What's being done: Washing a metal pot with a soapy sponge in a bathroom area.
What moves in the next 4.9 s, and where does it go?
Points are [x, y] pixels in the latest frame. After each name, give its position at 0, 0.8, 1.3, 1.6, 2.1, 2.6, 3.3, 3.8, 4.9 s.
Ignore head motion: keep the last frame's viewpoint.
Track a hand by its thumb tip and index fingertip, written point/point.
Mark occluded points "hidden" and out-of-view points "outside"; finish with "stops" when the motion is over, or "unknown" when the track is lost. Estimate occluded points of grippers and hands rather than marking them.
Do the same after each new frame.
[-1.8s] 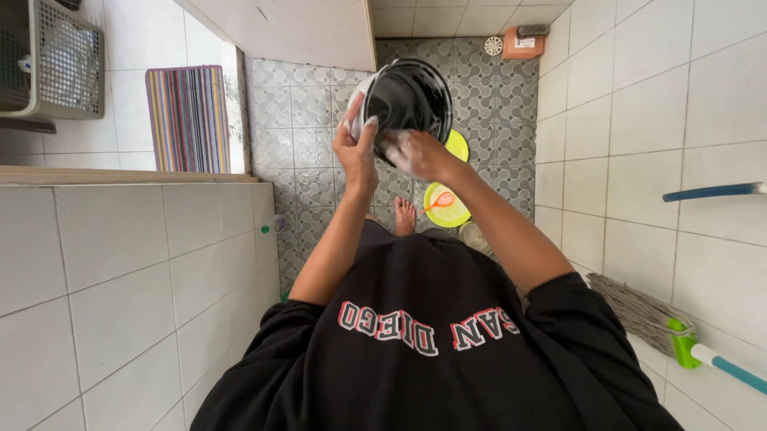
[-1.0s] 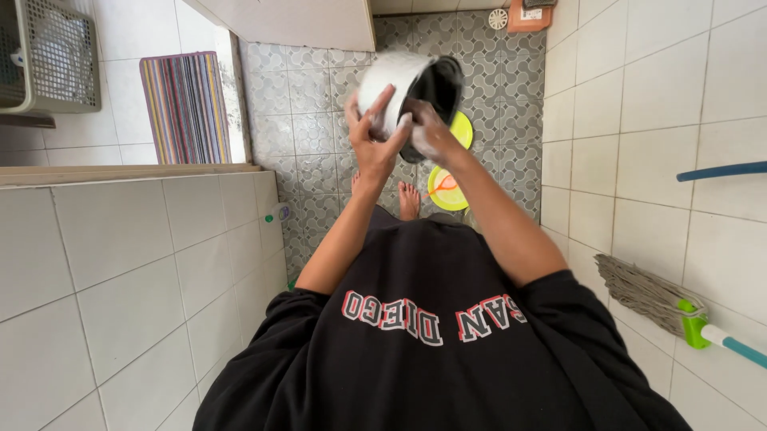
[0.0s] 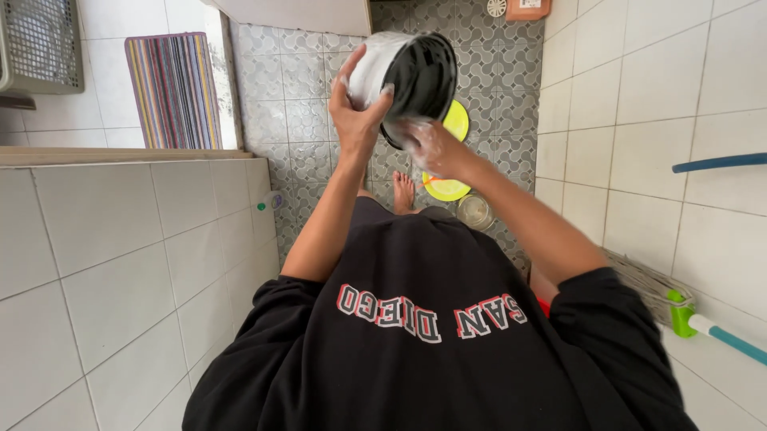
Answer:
metal pot with black interior: [401, 86] [400, 78] [410, 81] [409, 100] [413, 94] [430, 104] [422, 85] [419, 94] [416, 115]
soapy green sponge: [403, 132] [399, 133] [421, 119] [434, 110] [431, 108] [427, 124] [427, 131] [400, 119] hidden
left hand: [386, 93]/[359, 51] [370, 82]/[336, 38] [370, 98]/[320, 55] [385, 104]/[356, 43] [396, 97]/[354, 39] [408, 93]/[366, 51] [404, 88]/[370, 54] [384, 97]/[346, 75] [405, 128]/[373, 79]
right hand: [411, 138]/[402, 123] [409, 148]/[402, 140] [426, 139]/[422, 125] [437, 144]/[429, 130] [415, 190]/[420, 123] [408, 169]/[438, 151] [422, 149]/[417, 130] [400, 141]/[392, 108] [418, 141]/[419, 128]

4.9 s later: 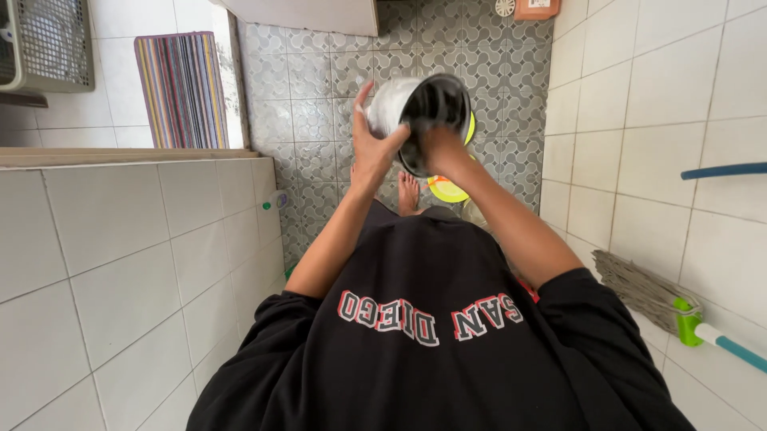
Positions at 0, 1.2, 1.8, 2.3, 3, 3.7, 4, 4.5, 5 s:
metal pot with black interior: [421, 120] [399, 94] [399, 123] [404, 113] [376, 77] [357, 54] [399, 121] [341, 78] [353, 116]
soapy green sponge: hidden [457, 82] [416, 46] [422, 64] [430, 71] [417, 98] [399, 65] [406, 60] [393, 31]
left hand: [410, 133]/[378, 84] [371, 118]/[379, 115] [389, 108]/[386, 97] [386, 100]/[379, 84] [352, 77]/[336, 66] [345, 74]/[311, 62] [371, 93]/[363, 76] [364, 92]/[355, 76] [352, 88]/[340, 74]
right hand: [423, 143]/[424, 130] [463, 95]/[456, 65] [434, 91]/[423, 59] [420, 83]/[415, 48] [432, 102]/[435, 63] [413, 143]/[410, 116] [408, 78]/[399, 51] [412, 111]/[401, 82] [418, 84]/[403, 64]

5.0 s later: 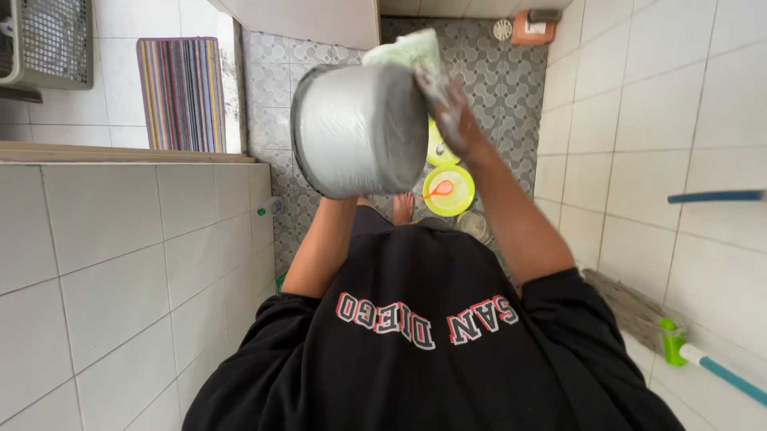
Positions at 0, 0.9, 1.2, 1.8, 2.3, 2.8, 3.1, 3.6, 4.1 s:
metal pot with black interior: [361, 129] [367, 100] [366, 127] [372, 127] [377, 124] [412, 117] [425, 122] [411, 114] [413, 123]
soapy green sponge: [407, 53] [458, 105] [403, 130] hidden hidden hidden hidden hidden hidden
left hand: [362, 102]/[351, 88] [354, 134]/[320, 100] [374, 141]/[344, 112] [381, 133]/[359, 105] [385, 133]/[349, 107] [416, 147]/[369, 110] [420, 152]/[376, 110] [404, 137]/[372, 104] [403, 134]/[378, 97]
right hand: [427, 104]/[414, 84] [451, 113]/[442, 103] [400, 135]/[397, 110] [386, 134]/[377, 112] [394, 121]/[371, 119] [419, 107]/[418, 91] [429, 120]/[436, 106] [417, 127]/[418, 121] [409, 146]/[414, 131]

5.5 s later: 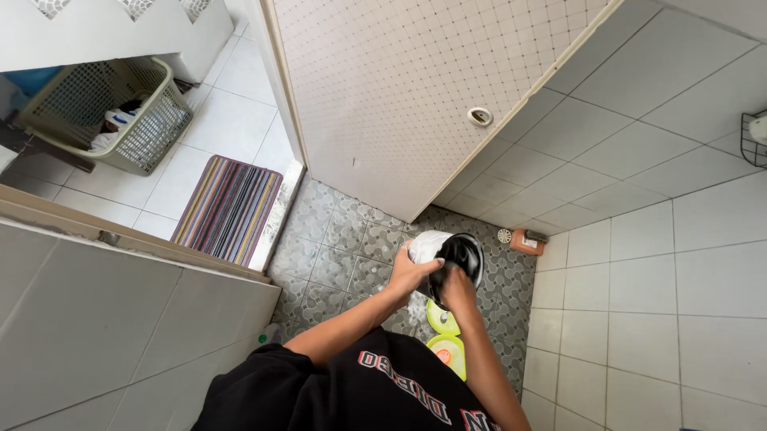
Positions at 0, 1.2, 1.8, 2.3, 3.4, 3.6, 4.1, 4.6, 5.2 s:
metal pot with black interior: [446, 263] [460, 249] [470, 261] [474, 268] [463, 279] [462, 300] [435, 286] [442, 300] [465, 310]
soapy green sponge: hidden hidden hidden [459, 260] [450, 269] [449, 281] [445, 317] [420, 328] hidden
left hand: [440, 264]/[423, 244] [453, 258]/[431, 227] [460, 273]/[441, 234] [460, 278]/[443, 241] [447, 283]/[436, 253] [451, 295]/[439, 263] [427, 276]/[414, 253] [433, 285]/[425, 263] [450, 325]/[443, 270]
right hand: [445, 276]/[444, 267] [459, 261]/[461, 249] [459, 258]/[469, 245] [463, 271]/[461, 275] [451, 278]/[450, 278] [429, 293]/[433, 287] [437, 334]/[433, 321] [420, 342]/[421, 331] [457, 302]/[450, 303]

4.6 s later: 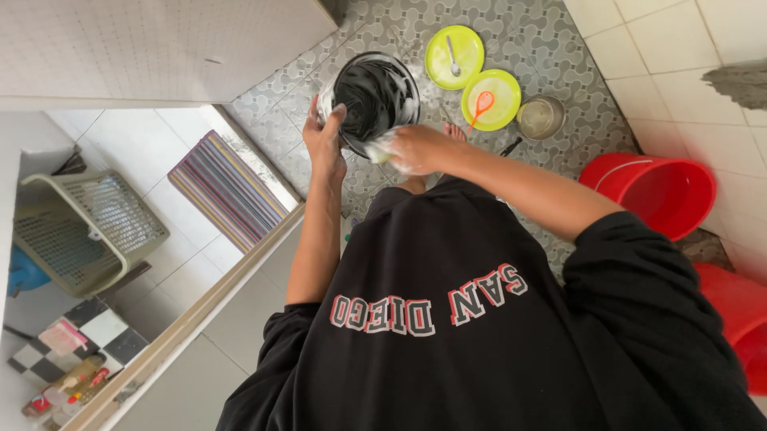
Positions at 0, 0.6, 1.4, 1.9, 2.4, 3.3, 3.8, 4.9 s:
metal pot with black interior: [370, 103] [380, 97] [371, 91] [405, 86] [447, 77] [391, 100] [314, 138] [275, 150]
left hand: [341, 108]/[322, 92] [381, 129]/[323, 92] [377, 112]/[323, 81] [409, 113]/[352, 74] [441, 90]/[392, 68] [380, 125]/[355, 140] [305, 159]/[285, 171] [282, 164]/[246, 182]
right hand: [394, 158]/[387, 148] [381, 89]/[378, 96] [362, 98]/[359, 77] [401, 92]/[403, 75] [435, 85]/[436, 57] [380, 116]/[380, 112] [311, 129]/[317, 125] [297, 119]/[291, 113]

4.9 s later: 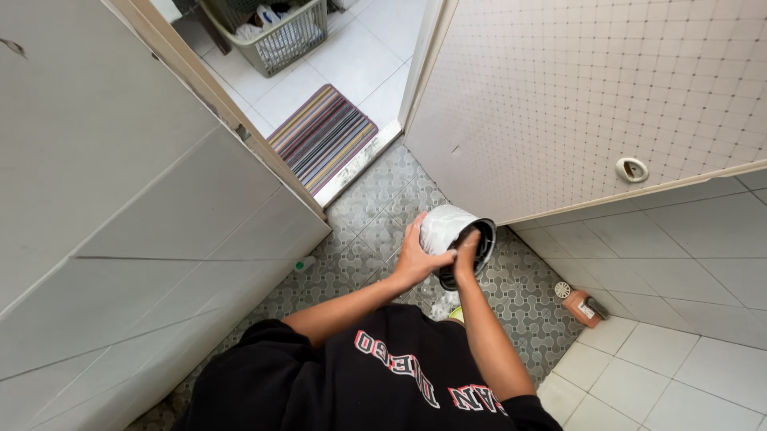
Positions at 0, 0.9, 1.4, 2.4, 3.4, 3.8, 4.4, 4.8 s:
metal pot with black interior: [458, 242] [458, 244] [466, 259] [509, 314] [525, 314] [521, 312] [507, 328] [515, 324]
left hand: [451, 251]/[420, 211] [450, 242]/[423, 208] [461, 256]/[436, 226] [508, 319]/[480, 272] [516, 347]/[494, 287] [500, 325]/[490, 298] [493, 338]/[484, 302] [499, 332]/[488, 294]
right hand: [459, 236]/[461, 229] [441, 256]/[441, 245] [451, 270]/[454, 257] [482, 315]/[486, 298] [506, 315]/[510, 299] [505, 318]/[510, 315] [480, 319]/[494, 308] [483, 318]/[493, 309]

